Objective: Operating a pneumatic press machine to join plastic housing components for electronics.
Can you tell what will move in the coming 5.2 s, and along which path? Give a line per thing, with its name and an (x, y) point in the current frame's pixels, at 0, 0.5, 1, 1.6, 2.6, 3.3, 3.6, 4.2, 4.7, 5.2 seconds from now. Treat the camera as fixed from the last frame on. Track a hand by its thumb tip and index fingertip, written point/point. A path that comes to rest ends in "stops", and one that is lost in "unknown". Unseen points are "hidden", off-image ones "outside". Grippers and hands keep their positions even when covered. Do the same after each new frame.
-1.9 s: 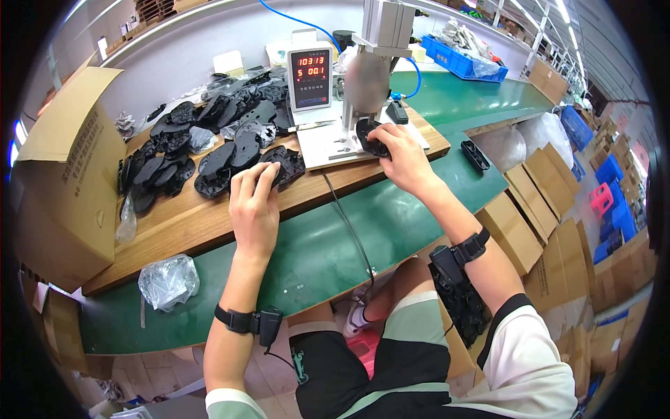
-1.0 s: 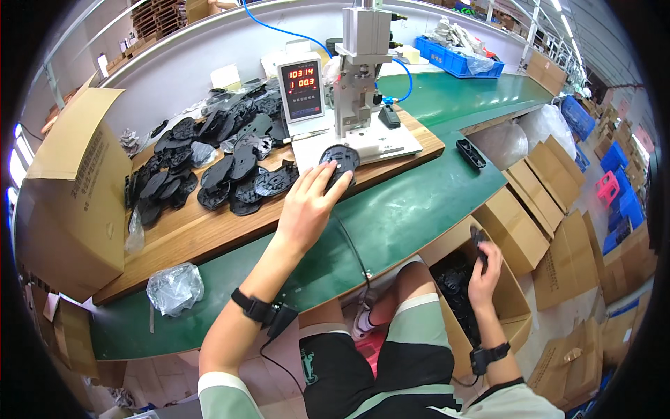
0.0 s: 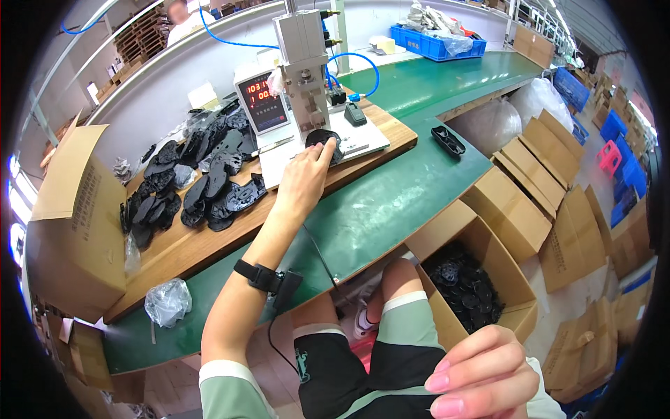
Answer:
black oval plastic housing: (323, 146) (329, 144) (328, 146) (328, 147) (336, 136) (468, 319) (457, 306) hidden hidden hidden
black oval plastic housing: (246, 195) (246, 195) (246, 195) (232, 197) (254, 180) (323, 143) (326, 143) (330, 145) (316, 146) (313, 148)
black oval plastic housing: hidden hidden hidden hidden (227, 198) (227, 198) (227, 198) (227, 198) (230, 193) (234, 179)
left hand: (319, 163)/(327, 143) (325, 163)/(328, 150) (324, 164)/(326, 148) (274, 188)/(261, 160) (265, 192)/(261, 170) (323, 162)/(337, 144) (324, 164)/(334, 144) (327, 166)/(329, 134) (246, 210)/(227, 195) (253, 191)/(244, 179)
right hand: outside (404, 416)/outside (360, 250)/(340, 227) (341, 158)/(330, 146) (349, 147)/(340, 135) (463, 318)/(465, 312) (453, 307)/(455, 300) (351, 183)/(344, 144) (342, 157)/(330, 148) (345, 159)/(333, 148)

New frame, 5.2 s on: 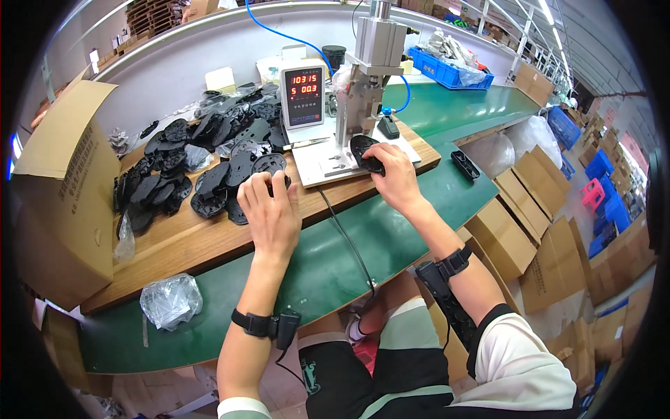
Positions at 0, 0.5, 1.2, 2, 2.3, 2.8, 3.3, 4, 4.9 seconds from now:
black oval plastic housing: (366, 153) (365, 152) (483, 275) hidden hidden hidden hidden hidden hidden
black oval plastic housing: (270, 171) (295, 170) (360, 152) (363, 153) (366, 153) (365, 153) (364, 152) (397, 163) (463, 330)
black oval plastic housing: (238, 209) (238, 209) (238, 209) (238, 209) (238, 209) (259, 202) (288, 204) (287, 183) (366, 150)
left hand: (286, 187)/(280, 173) (292, 196)/(299, 173) (360, 172)/(372, 154) (354, 174)/(368, 149) (355, 180)/(362, 147) (296, 216)/(276, 196) (281, 229)/(293, 197) (283, 202)/(276, 173) (355, 173)/(370, 156)
right hand: (377, 169)/(369, 156) (374, 167)/(365, 153) (482, 276)/(484, 269) (422, 248)/(428, 222) (371, 170)/(367, 153) (375, 167)/(368, 153) (376, 168)/(368, 154) (404, 175)/(401, 161) (458, 332)/(461, 326)

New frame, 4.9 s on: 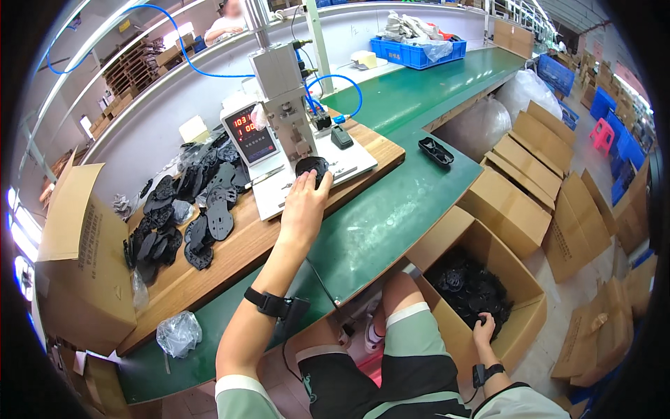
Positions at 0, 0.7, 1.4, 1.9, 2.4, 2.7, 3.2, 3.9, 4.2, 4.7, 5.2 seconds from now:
black oval plastic housing: (312, 171) (316, 174) (307, 176) (306, 177) (308, 177) (361, 190) (472, 301) hidden hidden hidden hidden
black oval plastic housing: (219, 218) (219, 218) (217, 209) (231, 217) (241, 199) (303, 186) (313, 171) (312, 175) stops
black oval plastic housing: (198, 231) (198, 231) (198, 231) (198, 231) (198, 231) (198, 231) (198, 231) (198, 231) (198, 231) (198, 231) (211, 226)
left hand: (314, 193)/(324, 173) (312, 196)/(319, 162) (232, 210)/(204, 188) (242, 217)/(234, 206) (255, 218)/(251, 192) (307, 207)/(319, 186) (314, 192)/(325, 174) (312, 195)/(310, 167) (304, 199)/(293, 160) (201, 236)/(183, 243) (222, 222)/(214, 214)
right hand: (479, 322)/(481, 315) (344, 211)/(337, 174) (327, 184)/(316, 176) (331, 184)/(319, 175) (328, 180)/(317, 173) (382, 202)/(372, 186) (471, 303)/(471, 293) (363, 231)/(357, 200) (323, 186)/(311, 174) (330, 187)/(315, 176) (332, 188)/(316, 175)

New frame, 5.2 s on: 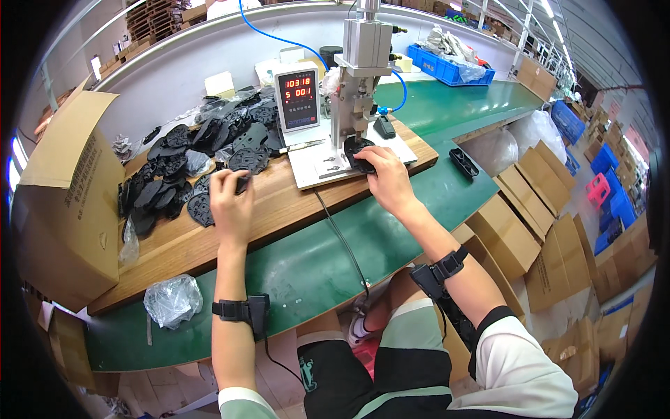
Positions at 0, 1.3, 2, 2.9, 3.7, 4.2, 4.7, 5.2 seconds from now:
black oval plastic housing: (360, 154) (457, 314) hidden hidden hidden hidden hidden hidden
black oval plastic housing: (241, 183) (360, 150) (361, 152) (357, 155) (359, 154) (437, 205) (461, 317) hidden
black oval plastic housing: hidden (238, 184) (238, 184) (273, 192) (253, 178) (360, 152) (367, 149) (367, 153)
left hand: (248, 182)/(243, 172) (352, 172)/(366, 156) (350, 178)/(365, 156) (280, 203)/(273, 188) (258, 184)/(255, 160) (347, 174)/(365, 155) (353, 168)/(367, 154) (350, 173)/(365, 149)
right hand: (371, 173)/(360, 157) (455, 317)/(456, 307) (427, 271)/(427, 252) (370, 167)/(362, 156) (369, 168)/(361, 155) (441, 223)/(440, 206) (459, 319)/(460, 310) (410, 230)/(413, 200)

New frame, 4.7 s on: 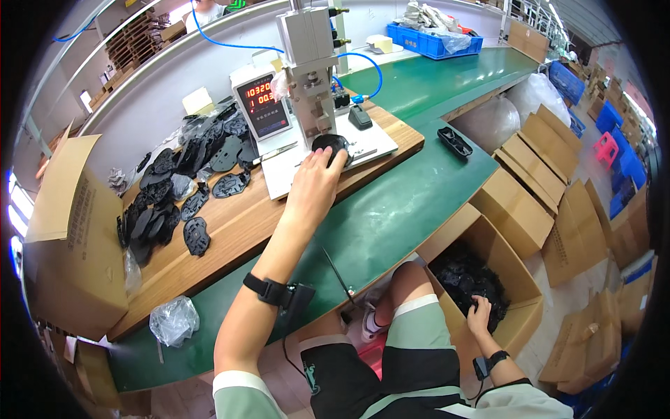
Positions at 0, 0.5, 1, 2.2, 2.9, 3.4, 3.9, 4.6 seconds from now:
black oval plastic housing: (331, 150) (332, 154) (327, 155) (325, 155) (424, 239) (477, 314) hidden hidden
black oval plastic housing: (197, 236) (197, 236) (197, 236) (243, 217) (323, 167) (332, 148) (332, 156) (331, 154)
left hand: (328, 169)/(340, 152) (326, 174)/(337, 146) (236, 213)/(216, 198) (254, 221)/(244, 216) (319, 189)/(331, 171) (327, 169)/(339, 151) (315, 175)/(322, 146) (261, 214)/(242, 193)
right hand: (472, 306)/(473, 296) (394, 229)/(390, 197) (348, 163)/(334, 154) (352, 166)/(337, 157) (426, 251)/(427, 239) (474, 316)/(477, 306) (381, 230)/(379, 195) (348, 160)/(336, 154)

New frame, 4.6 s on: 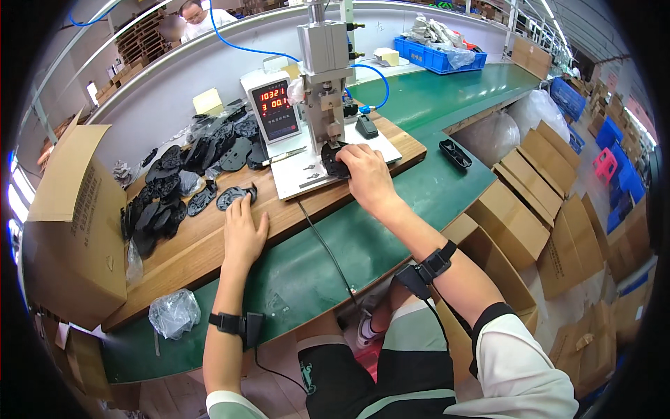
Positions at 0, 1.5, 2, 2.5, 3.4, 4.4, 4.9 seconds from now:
black oval plastic housing: (337, 159) (444, 254) (463, 310) hidden hidden hidden hidden
black oval plastic housing: (236, 197) (333, 157) (339, 154) (337, 158) (331, 161) (332, 158) (470, 271)
black oval plastic housing: (202, 198) (202, 198) (202, 198) (202, 198) (261, 206) (264, 198) (303, 192)
left hand: (265, 215)/(246, 194) (334, 178)/(344, 160) (338, 175)/(346, 161) (333, 178)/(340, 138) (282, 236)/(270, 211) (255, 214)/(259, 194) (296, 221)/(310, 201)
right hand: (352, 167)/(341, 160) (450, 268)/(449, 251) (456, 313)/(466, 300) (354, 192)/(350, 157) (353, 172)/(338, 161) (351, 170)/(336, 156) (471, 284)/(474, 270)

